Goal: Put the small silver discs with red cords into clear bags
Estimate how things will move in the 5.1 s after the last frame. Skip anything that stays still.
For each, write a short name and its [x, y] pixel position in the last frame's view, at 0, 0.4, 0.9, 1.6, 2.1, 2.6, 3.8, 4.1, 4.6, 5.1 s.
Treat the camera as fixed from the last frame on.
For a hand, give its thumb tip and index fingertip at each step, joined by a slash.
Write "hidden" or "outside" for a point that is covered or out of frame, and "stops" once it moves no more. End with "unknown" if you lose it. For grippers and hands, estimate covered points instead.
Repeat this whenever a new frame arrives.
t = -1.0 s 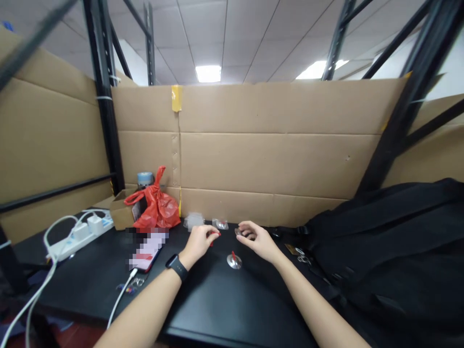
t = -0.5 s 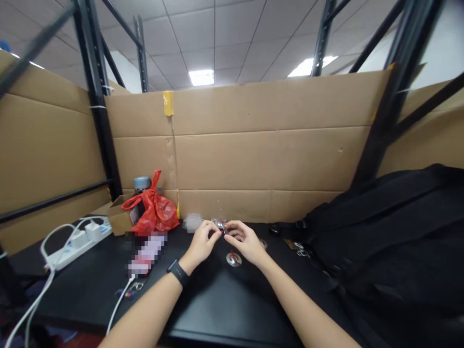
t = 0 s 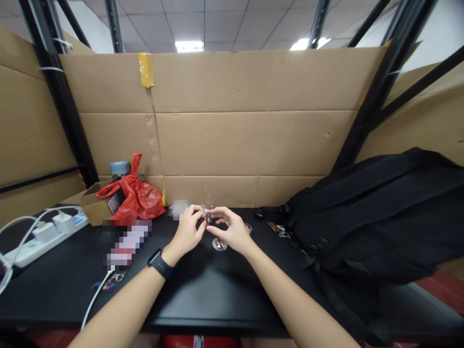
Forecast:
small silver disc with red cord: [220, 244] [220, 244] [220, 244] [218, 241] [211, 225] [212, 225] [231, 224] [234, 241] [225, 239] [221, 230]
small silver disc: [208, 218] [207, 216] [210, 218] [202, 229] [208, 225] [210, 225] [228, 224] [232, 242] [224, 239] [220, 230]
left hand: [222, 220]/[224, 220] [223, 218]/[224, 221] [223, 216]/[224, 217] [221, 227]/[223, 228] [224, 224]/[225, 226] [216, 218]/[215, 219] [237, 252]/[235, 235] [240, 248]/[236, 234] [235, 254]/[236, 229] [237, 254]/[236, 227]
right hand: [224, 228]/[226, 213] [224, 230]/[227, 213] [229, 220]/[228, 226] [235, 240]/[235, 239] [228, 222]/[230, 224] [226, 228]/[226, 217] [245, 234]/[238, 222] [248, 256]/[243, 240] [243, 251]/[236, 234] [239, 241]/[234, 227]

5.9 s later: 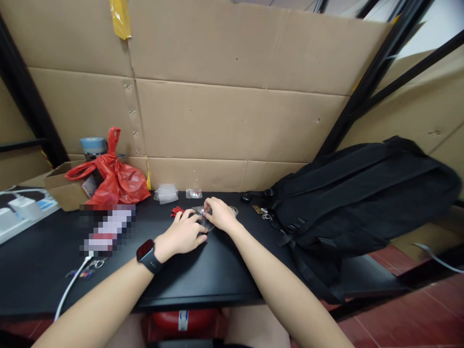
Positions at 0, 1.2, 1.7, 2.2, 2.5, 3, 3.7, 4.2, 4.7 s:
small silver disc with red cord: [204, 213] [207, 219] [203, 221] [208, 204] [208, 193] stops
small clear plastic bag: [202, 217] [206, 219] [202, 220] [207, 204] [208, 193] stops
small silver disc: hidden hidden hidden hidden hidden [232, 208] [231, 205] [207, 205] [198, 209]
left hand: [222, 236]/[224, 234] [221, 225]/[219, 216] [212, 214]/[213, 206] [207, 211]/[214, 206] [186, 204]/[191, 201] [189, 218]/[194, 216] [183, 230]/[185, 229] [206, 208]/[207, 210] [212, 208]/[214, 210]
right hand: [222, 215]/[221, 210] [223, 214]/[223, 211] [226, 217]/[223, 208] [228, 209]/[225, 206] [228, 200]/[226, 193] [242, 213]/[241, 203] [244, 209]/[244, 199] [221, 212]/[221, 200] [215, 216]/[215, 200]

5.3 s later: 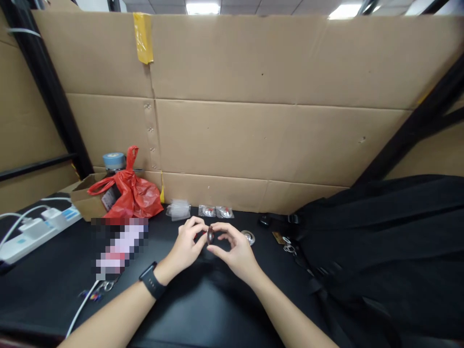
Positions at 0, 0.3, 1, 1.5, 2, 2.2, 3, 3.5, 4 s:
small silver disc: [210, 235] [213, 235] [211, 257] [215, 264] stops
small silver disc: [247, 237] [247, 237] [247, 237] [246, 234] [245, 236] [244, 236] [245, 233] [208, 232] [212, 235]
short red cord: [206, 234] [211, 234] [215, 256] [217, 264] stops
short red cord: hidden hidden hidden hidden [194, 225] [201, 228] [206, 231] [203, 231] [208, 235]
left hand: [225, 232]/[227, 237] [224, 234]/[225, 236] [213, 232]/[218, 226] [204, 238]/[203, 234] [208, 225]/[210, 226] [218, 226]/[218, 228] [223, 231]/[223, 233] stops
right hand: [224, 246]/[228, 230] [230, 236]/[229, 239] [233, 251]/[233, 257] [261, 236]/[261, 226] [260, 239]/[259, 232] [260, 237]/[259, 229] [261, 232]/[260, 226] [222, 245]/[225, 229] [232, 233]/[228, 240]

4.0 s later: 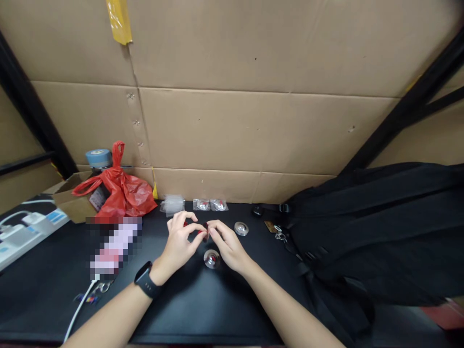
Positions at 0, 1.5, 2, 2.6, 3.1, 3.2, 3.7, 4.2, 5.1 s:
small silver disc: [212, 258] [207, 233] [207, 234] [212, 231] [211, 233] [211, 233] [214, 231] [223, 224] [234, 239]
small silver disc: [207, 232] [205, 234] [204, 234] [211, 232] [209, 233] [209, 233] [212, 232] [221, 225] [232, 239]
small clear plastic bag: hidden hidden hidden hidden hidden hidden [165, 206] [202, 220] [215, 231]
short red cord: [214, 258] [212, 233] [213, 236] [218, 232] [216, 234] [216, 234] [219, 233] hidden hidden
short red cord: [203, 233] [201, 234] [201, 233] [206, 232] [205, 234] [205, 234] [207, 233] [216, 225] hidden
left hand: [220, 230]/[220, 231] [219, 230]/[220, 232] [220, 232]/[220, 234] [190, 221]/[194, 214] [188, 219]/[193, 213] [185, 217]/[191, 214] [183, 210]/[183, 210] [215, 228]/[217, 231] [235, 262]/[241, 247]
right hand: [227, 229]/[223, 236] [225, 232]/[225, 232] [221, 248]/[220, 225] [225, 240]/[226, 222] [225, 242]/[225, 224] [225, 242]/[225, 224] [227, 240]/[228, 222] [236, 231]/[237, 216] [247, 248]/[245, 236]

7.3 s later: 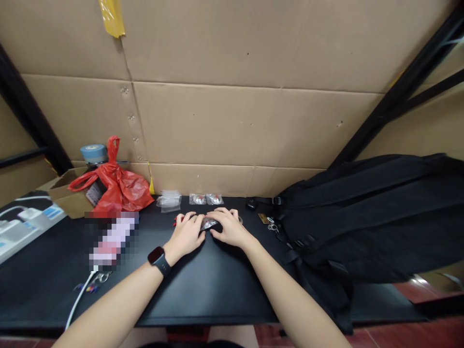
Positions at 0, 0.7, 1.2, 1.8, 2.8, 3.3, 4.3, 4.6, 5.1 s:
small silver disc: [209, 222] [205, 219] [209, 197] stops
small clear plastic bag: [209, 223] [204, 219] [208, 197] stops
small silver disc: hidden hidden [235, 222] [233, 218] [205, 219] [198, 221] [200, 221] [201, 226] [207, 238]
short red cord: hidden hidden hidden hidden [195, 219] [194, 221] [202, 222] [205, 226] [208, 236]
left hand: [219, 231]/[223, 219] [213, 216]/[211, 205] [195, 209]/[195, 200] [199, 228]/[199, 222] [209, 218]/[213, 219] [213, 219]/[215, 221] [213, 216]/[216, 215] [217, 228]/[220, 214] [194, 218]/[196, 216]
right hand: [228, 229]/[222, 218] [227, 220]/[228, 207] [230, 197]/[232, 190] [244, 220]/[242, 210] [219, 226]/[219, 212] [212, 233]/[217, 212] [221, 220]/[219, 225] [223, 222]/[222, 226] [230, 225]/[232, 228]

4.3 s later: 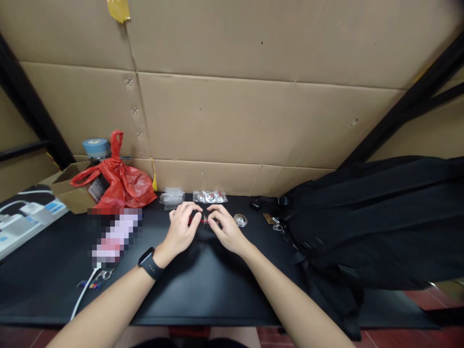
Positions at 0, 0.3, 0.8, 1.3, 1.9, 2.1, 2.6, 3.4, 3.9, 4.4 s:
small silver disc: [204, 219] [205, 225] [211, 237] stops
small silver disc: [240, 219] [240, 219] [239, 219] [239, 218] [228, 213] [210, 215] [202, 219] [200, 218] [203, 221] [203, 221]
short red cord: [206, 220] [209, 225] [213, 235] [213, 235] [213, 235] [213, 235] hidden hidden hidden hidden
short red cord: hidden hidden hidden [188, 220] [191, 214] [198, 220] [197, 218] [196, 217] [200, 220] [205, 220]
left hand: [217, 215]/[220, 213] [221, 227]/[224, 213] [197, 216]/[199, 213] [205, 221]/[204, 223] [207, 213]/[208, 215] [215, 220]/[217, 221] [216, 218]/[216, 217] [217, 219]/[214, 214] [219, 220]/[215, 212] [219, 224]/[223, 213]
right hand: [226, 219]/[224, 224] [228, 221]/[227, 225] [234, 224]/[236, 227] [256, 223]/[252, 212] [244, 217]/[243, 209] [227, 222]/[226, 209] [218, 225]/[218, 211] [217, 229]/[221, 212] [219, 226]/[222, 220] [223, 220]/[223, 226]

